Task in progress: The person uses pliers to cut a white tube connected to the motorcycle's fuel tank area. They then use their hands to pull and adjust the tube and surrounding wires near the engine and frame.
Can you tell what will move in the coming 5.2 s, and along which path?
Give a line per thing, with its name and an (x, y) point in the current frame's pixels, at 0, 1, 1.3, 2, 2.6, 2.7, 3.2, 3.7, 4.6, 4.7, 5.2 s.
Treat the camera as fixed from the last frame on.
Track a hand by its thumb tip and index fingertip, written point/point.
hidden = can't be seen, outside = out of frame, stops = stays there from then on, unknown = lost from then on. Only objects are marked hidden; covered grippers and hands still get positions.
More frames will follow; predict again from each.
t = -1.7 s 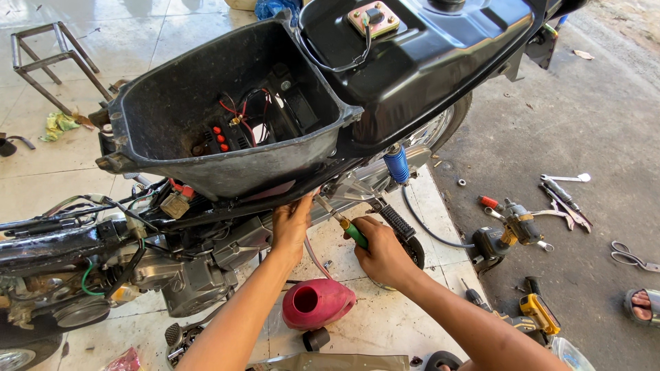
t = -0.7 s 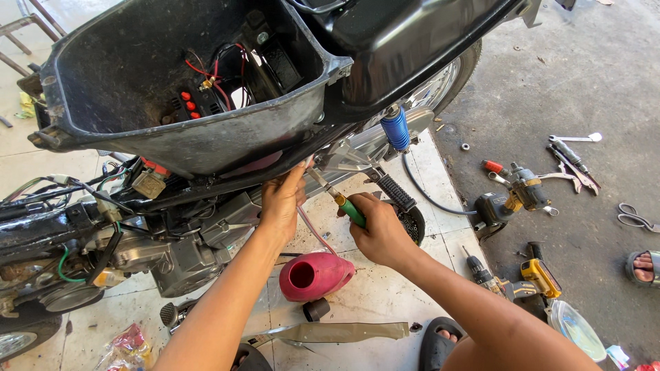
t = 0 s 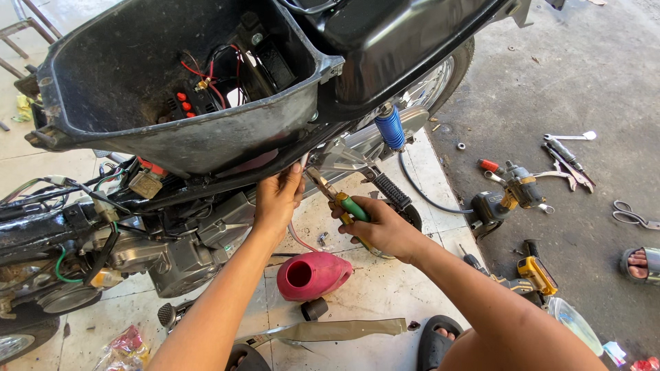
green and yellow handled pliers: (343, 203) (345, 197) (347, 196) (347, 199) (336, 198) (336, 194) (317, 202) (319, 189) (388, 243) (393, 268) (386, 293)
white fuel tube: (293, 232) (292, 234) (294, 233) (299, 235) (302, 231) (291, 241) (294, 222) (292, 217) (290, 161) (323, 206) (319, 209)
left hand: (298, 167)/(309, 173) (304, 166)/(310, 170) (304, 167)/(311, 169) (306, 169)/(316, 168) (302, 165)/(300, 197) (300, 164)/(296, 159) (297, 166)/(300, 158) (295, 153)/(298, 148) (298, 149)/(296, 144) (296, 150)/(299, 143) (295, 155)/(296, 172)
right hand: (343, 233)/(333, 221) (355, 221)/(344, 210) (357, 222)/(346, 213) (365, 233)/(362, 230) (349, 238)/(344, 223) (344, 234)/(341, 219) (317, 237)/(320, 223) (317, 227)/(318, 214) (398, 274)/(387, 263) (413, 290)/(400, 289) (403, 301)/(390, 298)

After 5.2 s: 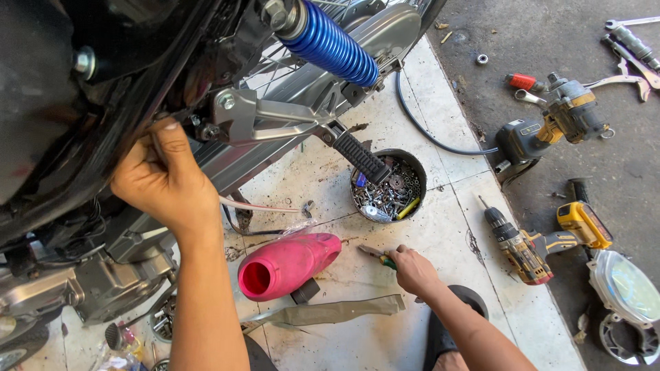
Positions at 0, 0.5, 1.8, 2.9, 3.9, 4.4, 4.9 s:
green and yellow handled pliers: (387, 260) (397, 266) (228, 162) (224, 170) (259, 191) (370, 277) (370, 277)
white fuel tube: (232, 203) (219, 235) hidden (181, 259) (184, 242) (197, 253) (200, 252)
left hand: (162, 126)/(183, 151) (153, 138)/(170, 126) (160, 116)/(161, 87) (132, 125)/(153, 108) (157, 131)/(169, 114) (156, 129)/(155, 102) (161, 124)/(171, 94)
right hand: (406, 269)/(391, 264) (417, 283)/(410, 283) (265, 222)/(242, 181) (254, 221)/(220, 191) (271, 223)/(260, 210) (400, 357)/(396, 339) outside

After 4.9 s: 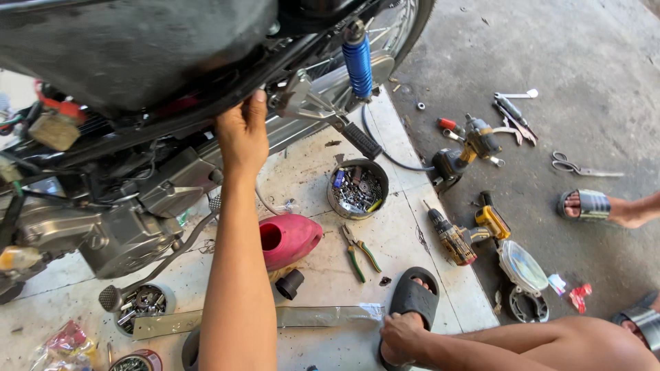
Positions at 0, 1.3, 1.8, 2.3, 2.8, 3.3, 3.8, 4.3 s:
white fuel tube: (260, 197) hidden hidden (241, 211) (257, 194) (287, 163) (274, 117) (280, 119)
black bottle cap: (289, 283) (266, 238) stops
left hand: (261, 94)/(263, 78) (269, 91)/(263, 73) (265, 89)/(263, 72) (247, 83)/(265, 73) (252, 89)/(265, 115) (251, 95)/(263, 107) (255, 89)/(247, 88) (255, 97)/(253, 89)
right hand: outside/(381, 370) (278, 240)/(272, 243) (277, 251)/(274, 234) (270, 89)/(273, 95) (303, 104)/(304, 90) (273, 97)/(275, 85) (274, 100)/(265, 83) (276, 111)/(270, 106)

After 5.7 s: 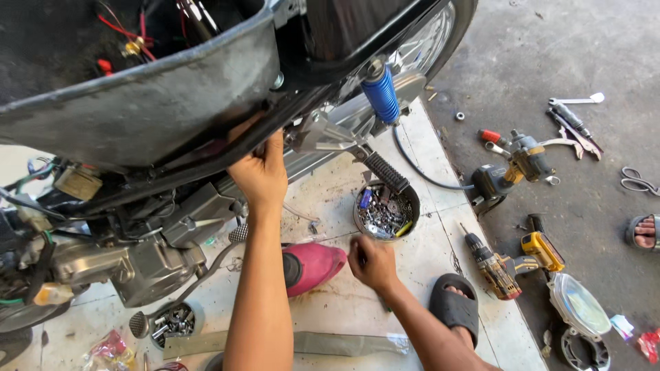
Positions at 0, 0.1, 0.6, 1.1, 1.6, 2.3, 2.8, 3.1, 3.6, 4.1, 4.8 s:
green and yellow handled pliers: hidden hidden (381, 274) (376, 270) (348, 222) (327, 180) (308, 169) (301, 173) (302, 175) (316, 170) (320, 167)
white fuel tube: (289, 209) (293, 212) (298, 208) (295, 205) (288, 204) (284, 198) (277, 206) (281, 203) (275, 201) (276, 202) (278, 210)
left hand: (277, 129)/(275, 125) (277, 128)/(273, 118) (276, 130)/(275, 124) (263, 133)/(266, 136) (270, 130)/(266, 146) (273, 129)/(275, 147) (261, 117)/(278, 150) (261, 120)/(274, 152) (267, 125)/(277, 154) (265, 115)/(278, 148) (269, 116)/(281, 113)
right hand: (354, 247)/(355, 247) (366, 271)/(373, 264) (390, 303)/(392, 298) (384, 296)/(375, 285) (355, 239)/(339, 222) (347, 217)/(328, 189) (318, 207)/(306, 170) (298, 218)/(290, 182) (303, 226)/(291, 198) (330, 225)/(318, 200) (347, 218)/(327, 200)

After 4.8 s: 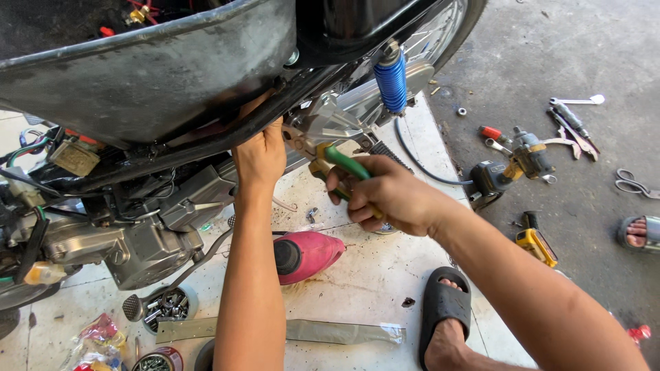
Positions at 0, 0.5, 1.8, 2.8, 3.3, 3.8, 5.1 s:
green and yellow handled pliers: (323, 160) (337, 165) (318, 159) (320, 158) (325, 149) (325, 157) (314, 158)
white fuel tube: (279, 203) (274, 219) (269, 223) (264, 209) (274, 210) (279, 209) (281, 224)
left hand: (273, 105)/(285, 103) (267, 101)/(280, 105) (261, 102)/(274, 119) (253, 112)/(265, 137) (268, 113)/(279, 143) (272, 116)/(280, 101) (265, 111)/(282, 100)
right hand: (350, 213)/(329, 194) (351, 211)/(337, 173) (325, 209)/(313, 178) (322, 208)/(308, 176) (344, 188)/(326, 162) (335, 193)/(329, 161) (316, 211)/(310, 183)

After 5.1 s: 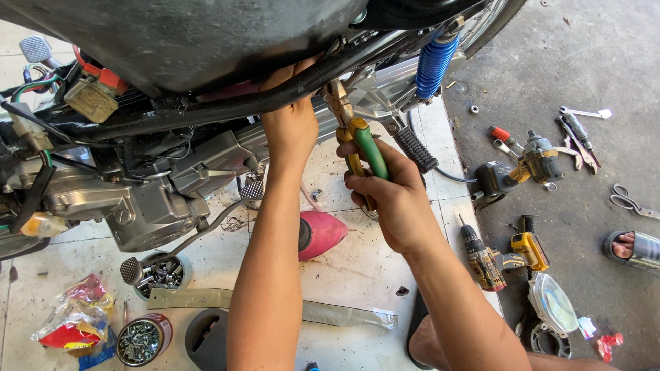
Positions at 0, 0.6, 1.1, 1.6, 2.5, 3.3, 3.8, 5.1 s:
green and yellow handled pliers: (354, 131) (357, 136) (363, 141) (337, 179) (226, 280) outside outside outside
white fuel tube: (307, 197) (308, 205) (310, 199) (294, 124) (215, 179) (190, 235) (196, 246) (269, 225)
left hand: (308, 73)/(326, 65) (317, 72)/(325, 65) (307, 84)/(319, 97) (288, 134)/(298, 153) (182, 221)/(185, 250) (89, 359)/(108, 367) (67, 366)/outside (51, 279)/(36, 257)
right hand: (349, 187)/(345, 157) (387, 139)/(351, 161) (378, 136)/(366, 165) (335, 183)/(338, 203) (241, 272)/(253, 293) outside outside (95, 280)/(97, 271)

